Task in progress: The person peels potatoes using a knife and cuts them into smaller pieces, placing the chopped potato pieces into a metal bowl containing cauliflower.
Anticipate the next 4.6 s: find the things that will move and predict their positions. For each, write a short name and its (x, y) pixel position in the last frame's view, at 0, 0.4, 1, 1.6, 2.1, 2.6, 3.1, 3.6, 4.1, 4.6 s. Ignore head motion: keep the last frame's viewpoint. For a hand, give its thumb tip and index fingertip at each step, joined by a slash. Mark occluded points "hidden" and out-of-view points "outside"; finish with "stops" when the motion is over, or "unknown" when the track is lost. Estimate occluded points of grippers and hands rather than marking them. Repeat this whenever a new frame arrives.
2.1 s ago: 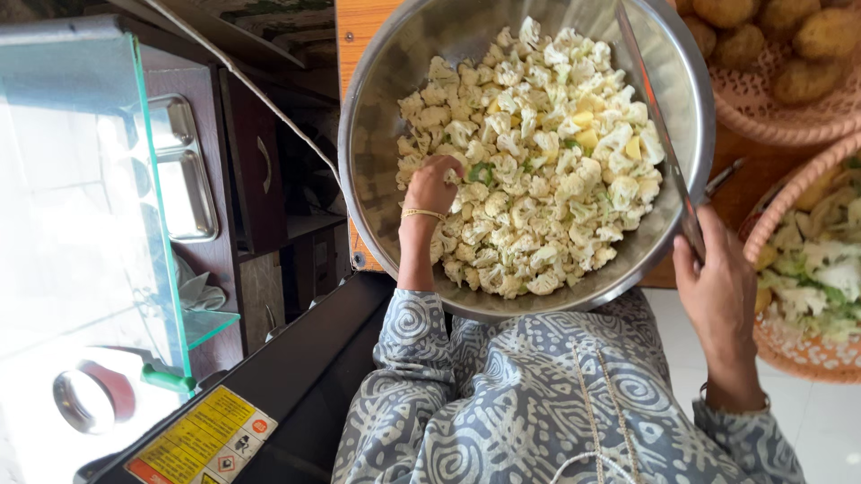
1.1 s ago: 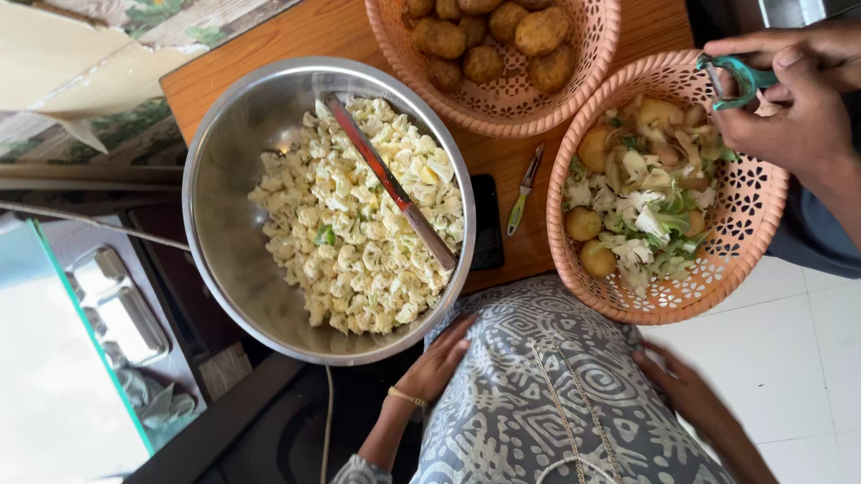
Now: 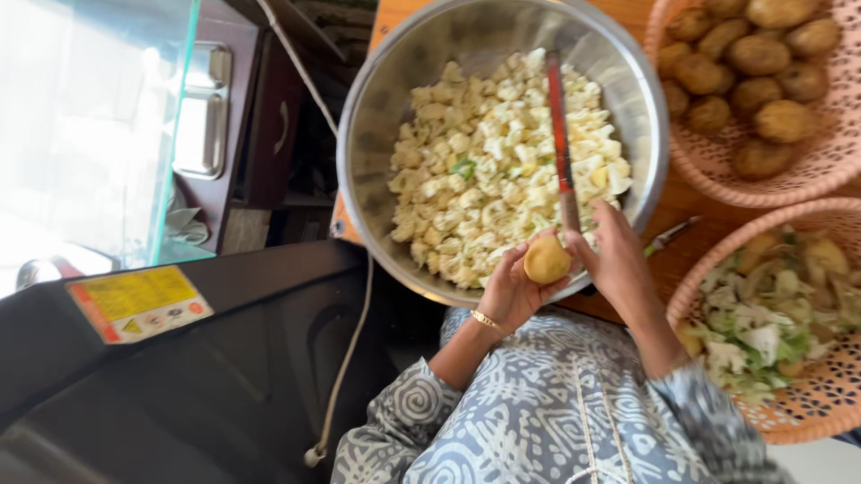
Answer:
long knife with red-stained blade: (562, 159) (620, 186) (576, 180) (539, 180) (496, 197) (497, 211) (520, 200) (550, 174) (508, 220) (507, 214)
round peeled potato: (546, 259) (524, 235) (566, 263) (564, 262) (553, 278) (546, 258) (541, 238) (544, 249) (565, 251) (552, 243)
left hand: (524, 246)/(560, 239) (483, 228)/(515, 208) (554, 288)/(552, 248) (545, 272)/(535, 242) (532, 246)/(510, 249) (491, 217)/(501, 224) (532, 250)/(524, 212) (528, 252)/(530, 223) (556, 268)/(550, 233) (516, 229)/(539, 214)
right hand: (570, 235)/(596, 204) (624, 227)/(601, 206) (528, 297)/(569, 262) (530, 295)/(552, 271) (520, 294)/(524, 288) (519, 287)/(534, 315) (549, 242)/(543, 289) (530, 271)/(559, 246) (524, 283)/(539, 270) (537, 272)/(537, 287)

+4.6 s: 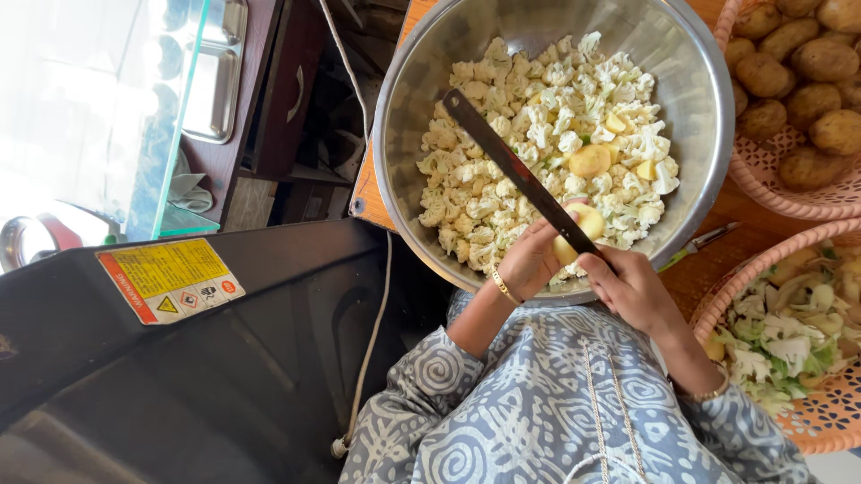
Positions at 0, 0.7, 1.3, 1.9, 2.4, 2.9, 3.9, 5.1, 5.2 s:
long knife with red-stained blade: (541, 199) (558, 215) (555, 209) (587, 166) (585, 163) (545, 207) outside (529, 217) (565, 172)
round peeled potato: (579, 231) (583, 269) (582, 270) (584, 269) (580, 271) (574, 277) (722, 329) (575, 267) (564, 262)
left hand: (568, 214)/(589, 201) (588, 244)/(601, 229) (585, 239)/(601, 237) (580, 238)/(601, 239) (581, 240)/(601, 242) (581, 241)/(598, 244) (752, 310)/(783, 290) (551, 257)/(559, 240) (552, 259)/(562, 241)
right hand: (588, 261)/(581, 276) (590, 260)/(610, 255) (588, 259)/(608, 242) (582, 260)/(614, 246) (581, 262)/(612, 243) (585, 259)/(600, 237) (801, 354)/(831, 390) (566, 277)/(572, 249) (557, 289)/(585, 256)

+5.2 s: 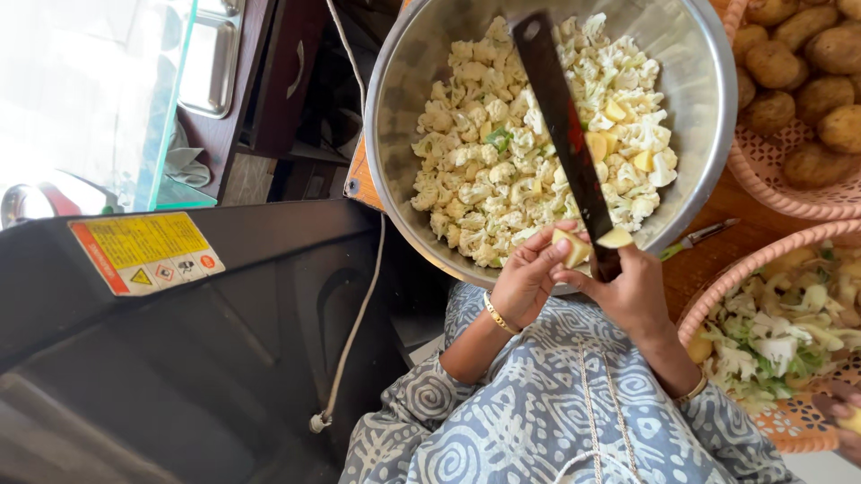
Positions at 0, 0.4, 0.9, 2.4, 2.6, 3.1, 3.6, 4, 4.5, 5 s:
long knife with red-stained blade: (574, 155) (532, 205) outside (731, 170) (838, 200) (749, 154) (607, 141) (523, 161) (568, 140) (501, 175)
round peeled potato: (570, 247) (581, 248) (618, 260) hidden hidden hidden hidden hidden hidden hidden
peeled potato half: (593, 147) (593, 147) (593, 147) (590, 135) (589, 125) (695, 229) (649, 250) (638, 222) (572, 230) (550, 239)
left hand: (558, 244)/(569, 226) (560, 239)/(576, 227) (607, 245)/(622, 247) (583, 146)/(603, 115) (574, 150)/(591, 119) (660, 219)/(695, 207) (629, 273)/(628, 225) (573, 176)/(618, 198) (561, 219)/(567, 204) (529, 211)/(540, 200)
right hand: (562, 274)/(592, 242) (564, 259)/(575, 234) outside (734, 242)/(684, 253) (765, 262)/(737, 262) (683, 253)/(718, 262) (611, 269)/(640, 247) (563, 255)/(554, 255) (574, 244)/(613, 222) (544, 236)/(566, 232)

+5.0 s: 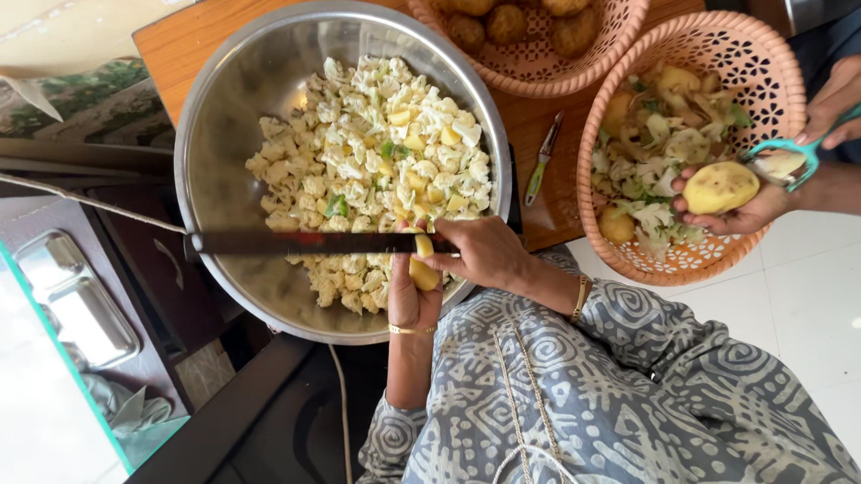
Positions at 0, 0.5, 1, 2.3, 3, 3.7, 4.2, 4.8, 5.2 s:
long knife with red-stained blade: (346, 243) (346, 240) (346, 197) (359, 226) (373, 190) (374, 205) (381, 180) (383, 159) (384, 202)
peeled potato half: (424, 265) (424, 261) (431, 261) (445, 256) (451, 233) (442, 234) (443, 231) (452, 228) hidden
left hand: (399, 245)/(406, 223) (403, 243)/(412, 222) (414, 233)/(427, 225) (428, 223)/(443, 213) (425, 225)/(440, 206) (418, 228)/(427, 211) (423, 227)/(436, 214) (428, 231)/(441, 207) (424, 226)/(422, 206)
right hand: (417, 266)/(439, 240) (419, 260)/(437, 233) (419, 266)/(434, 208) (430, 251)/(439, 219) (438, 262)/(445, 214) (436, 258)/(453, 224) (436, 253)/(448, 209) (433, 258)/(452, 204) (455, 220)/(472, 256)

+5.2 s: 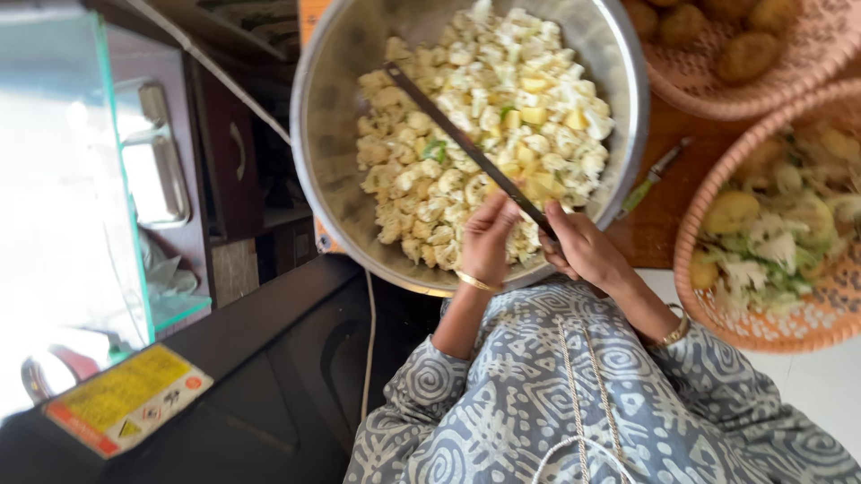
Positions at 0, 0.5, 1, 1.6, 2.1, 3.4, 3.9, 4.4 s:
long knife with red-stained blade: (487, 167) outside outside (793, 154) (611, 113) (828, 257) outside (778, 208)
oval peeled potato: (702, 270) (700, 275) (699, 277) (733, 244) (588, 209) (764, 257) (787, 278) (768, 291)
left hand: (515, 204)/(518, 184) (693, 276)/(710, 270) (684, 289)/(695, 268) (696, 236)/(718, 222) (583, 193)/(603, 179) (733, 225)/(735, 216) (761, 245)/(766, 240) (746, 247)/(753, 253)
right hand: (554, 208)/(552, 249) outside/(848, 306) outside (753, 283)/(784, 278) (607, 241)/(625, 200) (830, 298)/(768, 321) (757, 291)/(825, 278) (740, 294)/(771, 287)

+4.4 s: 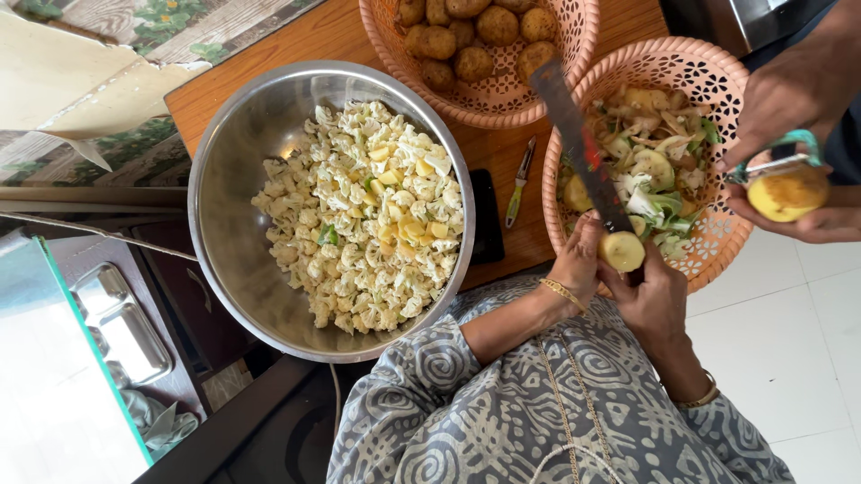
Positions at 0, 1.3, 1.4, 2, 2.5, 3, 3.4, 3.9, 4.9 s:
long knife with red-stained blade: (596, 177) (403, 221) (392, 249) (386, 186) (372, 200) (384, 246) (370, 200) (376, 234) (429, 203)
oval peeled potato: (622, 250) (463, 255) (456, 251) (410, 254) (441, 258) (423, 263) (435, 262) (437, 273) (486, 240)
left hand: (597, 217)/(615, 217) (496, 270)/(482, 226) (484, 252)/(449, 205) (391, 258)/(395, 228) (418, 254)/(431, 230) (388, 253)/(416, 244) (414, 250)/(426, 234) (418, 252)/(424, 231) (464, 233)/(483, 214)
right hand: (598, 262)/(627, 245) (474, 262)/(476, 229) (457, 270)/(465, 248) (428, 277)/(443, 238) (429, 283)/(437, 237) (441, 266)/(471, 289) (423, 284)/(434, 237) (428, 275)/(443, 249) (473, 263)/(485, 243)

